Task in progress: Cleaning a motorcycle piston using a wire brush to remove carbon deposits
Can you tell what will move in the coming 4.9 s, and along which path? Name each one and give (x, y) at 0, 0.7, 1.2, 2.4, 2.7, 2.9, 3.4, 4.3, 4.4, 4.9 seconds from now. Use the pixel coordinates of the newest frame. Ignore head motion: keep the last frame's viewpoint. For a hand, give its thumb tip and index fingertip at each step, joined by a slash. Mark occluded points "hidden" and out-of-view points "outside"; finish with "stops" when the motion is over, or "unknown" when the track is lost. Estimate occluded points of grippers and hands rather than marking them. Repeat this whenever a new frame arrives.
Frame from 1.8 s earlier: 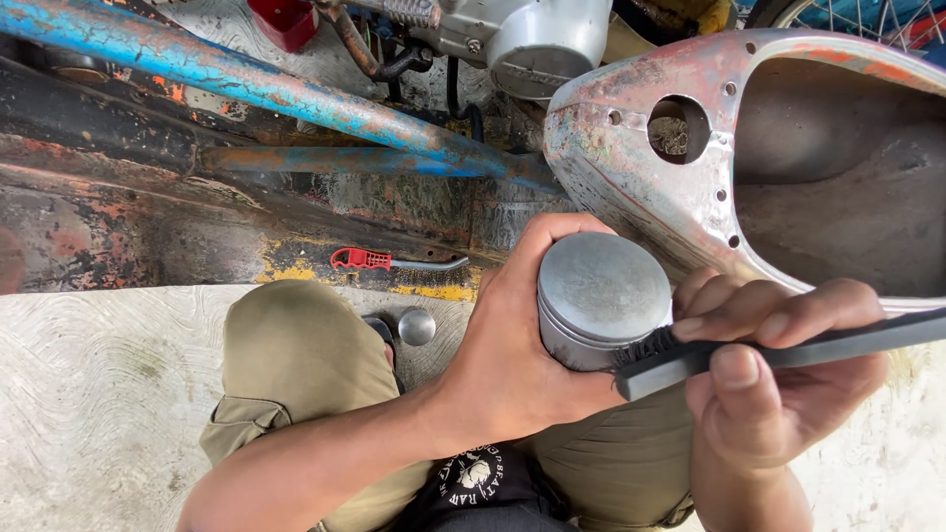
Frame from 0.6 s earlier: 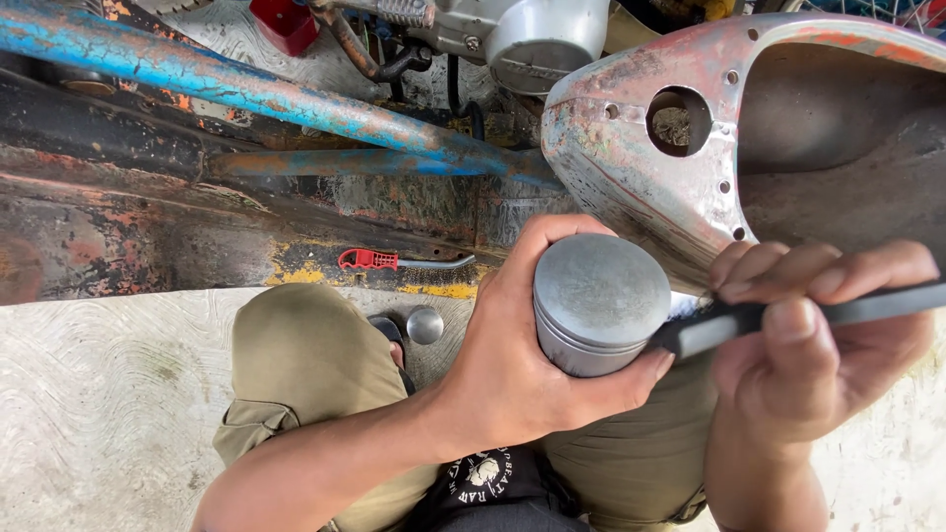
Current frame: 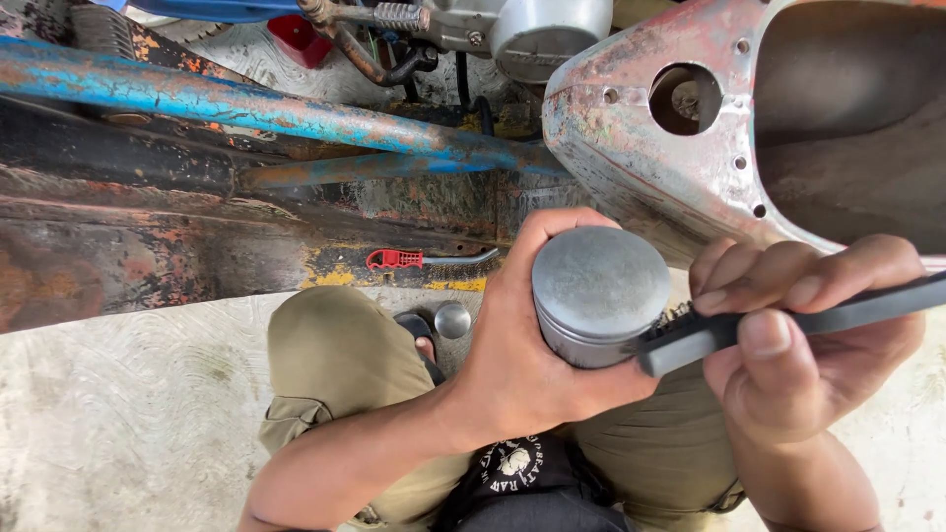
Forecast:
black-handled wire brush: (791, 322) (785, 304) (797, 306) (800, 301) (800, 300) (783, 316) (802, 299) (783, 314) (793, 305) (785, 322)
left hand: (656, 357)/(608, 231) (659, 352)/(604, 233) (664, 348)/(606, 236) (680, 393)/(647, 277) (677, 394)/(646, 278) (666, 382)/(642, 273) (674, 387)/(647, 274) (666, 376)/(642, 267) (671, 380)/(646, 270) (674, 386)/(650, 272)
right hand: (767, 316)/(813, 298) (748, 291)/(785, 278) (743, 292)/(778, 278) (788, 287)/(838, 271) (789, 287)/(838, 268) (761, 297)/(810, 284) (786, 284)/(840, 271) (756, 299)/(812, 289) (775, 288)/(827, 281) (762, 312)/(815, 295)

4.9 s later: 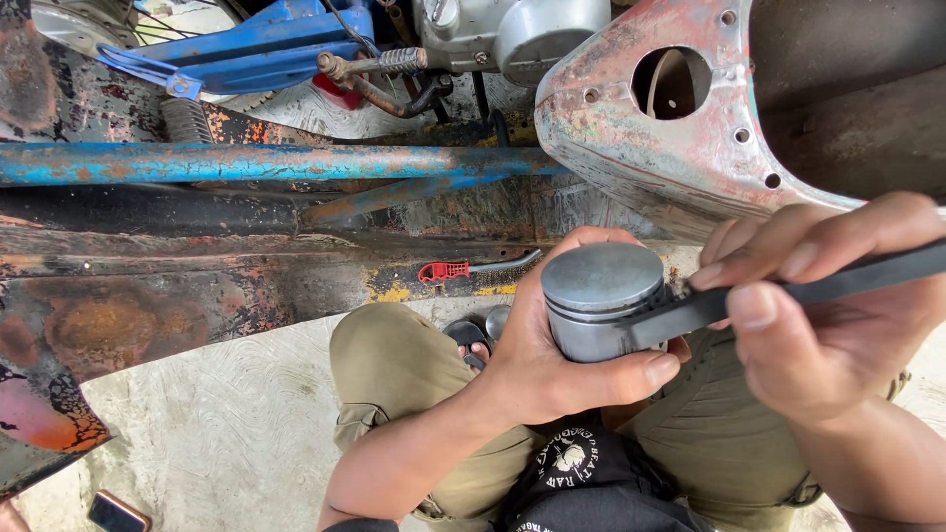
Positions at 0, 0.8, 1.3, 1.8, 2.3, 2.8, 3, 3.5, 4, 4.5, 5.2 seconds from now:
silver metal piston: (603, 300) (601, 303) (600, 302) (607, 307) (610, 311) (607, 311) (605, 308) (594, 308) (592, 305) (584, 303) (578, 293)
black-handled wire brush: (783, 296) (801, 284) (791, 290) (798, 298) (798, 306) (801, 307) (814, 304) (852, 281) (863, 273) (798, 275) (754, 275)
left hand: (670, 368)/(647, 260) (667, 375)/(644, 267) (667, 375)/(648, 267) (668, 384)/(657, 274) (672, 390)/(666, 281) (666, 391)/(658, 276) (666, 390)/(657, 279) (656, 393)/(646, 265) (658, 385)/(642, 276) (651, 383)/(636, 255) (640, 356)/(616, 246)
right hand: (756, 287)/(816, 264) (785, 269)/(838, 253) (765, 282)/(824, 256) (778, 282)/(835, 263) (773, 297)/(834, 271) (786, 292)/(842, 272) (753, 298)/(810, 270) (751, 285)/(800, 256) (743, 280)/(789, 255) (757, 257)/(814, 230) (770, 265)/(817, 227)

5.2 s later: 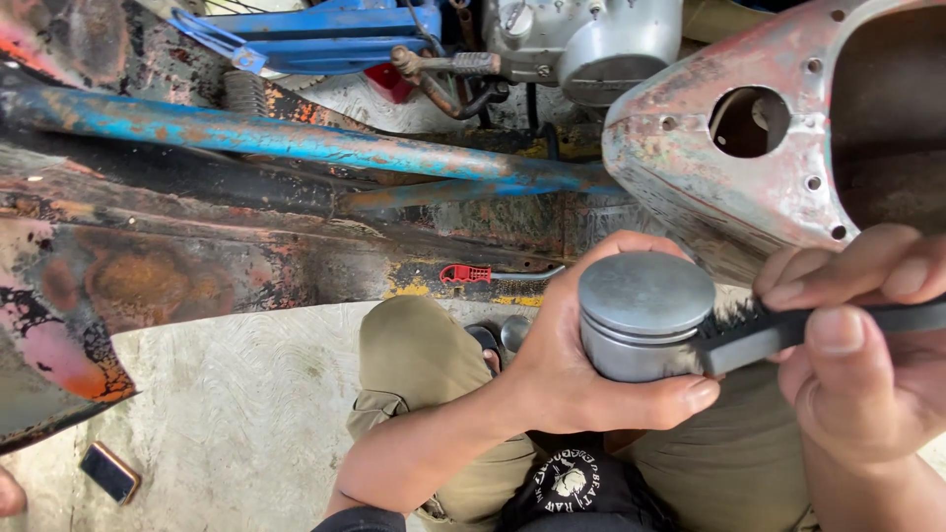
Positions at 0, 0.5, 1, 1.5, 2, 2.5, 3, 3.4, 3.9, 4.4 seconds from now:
silver metal piston: (645, 315) (662, 319) (662, 315) (667, 323) (669, 315) (672, 326) (668, 320) (672, 325) (674, 320) (676, 328)
black-handled wire brush: (820, 325) (826, 327) (814, 343) (824, 330) (795, 355) (818, 333) (812, 334) (821, 331) (809, 353) (873, 341)
left hand: (707, 387)/(689, 273) (720, 403)/(708, 285) (715, 392)/(699, 269) (717, 413)/(712, 291) (704, 405)/(707, 272) (719, 415)/(715, 289) (717, 404)/(709, 282) (721, 412)/(715, 294) (722, 408)/(714, 279) (739, 406)/(719, 285)
right hand: (841, 318)/(898, 287) (878, 313)/(832, 305) (843, 330)/(884, 318) (889, 315)/(841, 307) (831, 336)/(789, 331) (886, 308)/(837, 309) (867, 320)/(819, 308) (889, 309)/(841, 302) (835, 347)/(882, 318) (901, 335)/outside

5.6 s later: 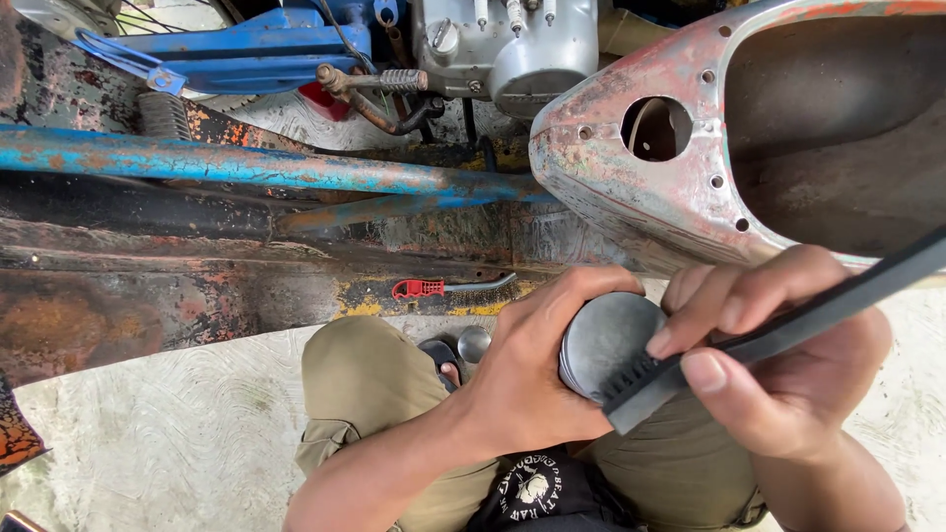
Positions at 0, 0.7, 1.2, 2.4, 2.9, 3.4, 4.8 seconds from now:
silver metal piston: (612, 346) (618, 353) (626, 356) (632, 358) (630, 353) (614, 331) (596, 330)
black-handled wire brush: (769, 338) (762, 339) (774, 285) (752, 331) (760, 311) (746, 353) (769, 354)
left hand: (647, 390)/(633, 289) (662, 368)/(649, 293) (610, 375)/(640, 286) (655, 345)/(650, 302) (600, 386)/(641, 289) (635, 336)/(630, 274) (648, 411)/(643, 302)
right hand: (700, 356)/(741, 322) (687, 350)/(732, 319) (731, 285)/(768, 262) (666, 352)/(704, 328) (698, 314)/(746, 293) (658, 373)/(695, 340) (755, 351)/(802, 332)

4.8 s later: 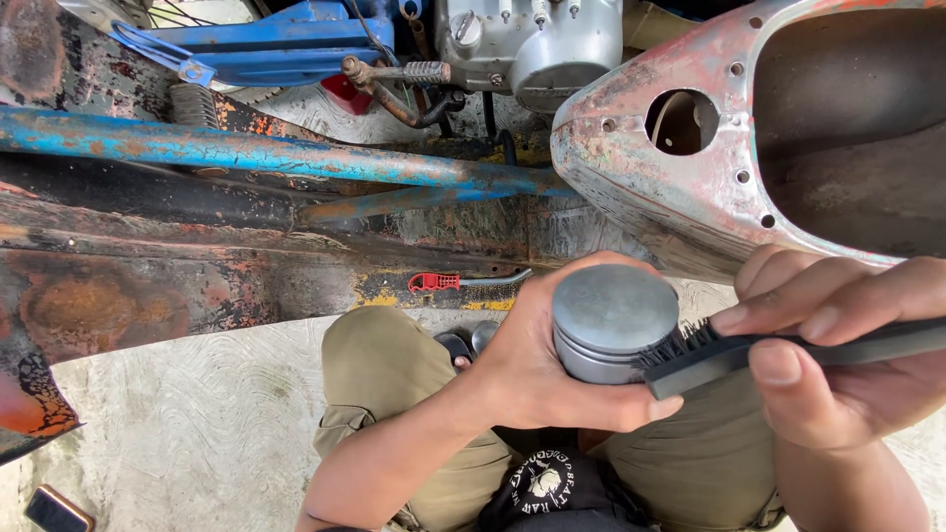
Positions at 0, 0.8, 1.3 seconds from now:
right hand: (776, 347)/(827, 329) (786, 339)/(833, 315) (744, 358)/(788, 335)

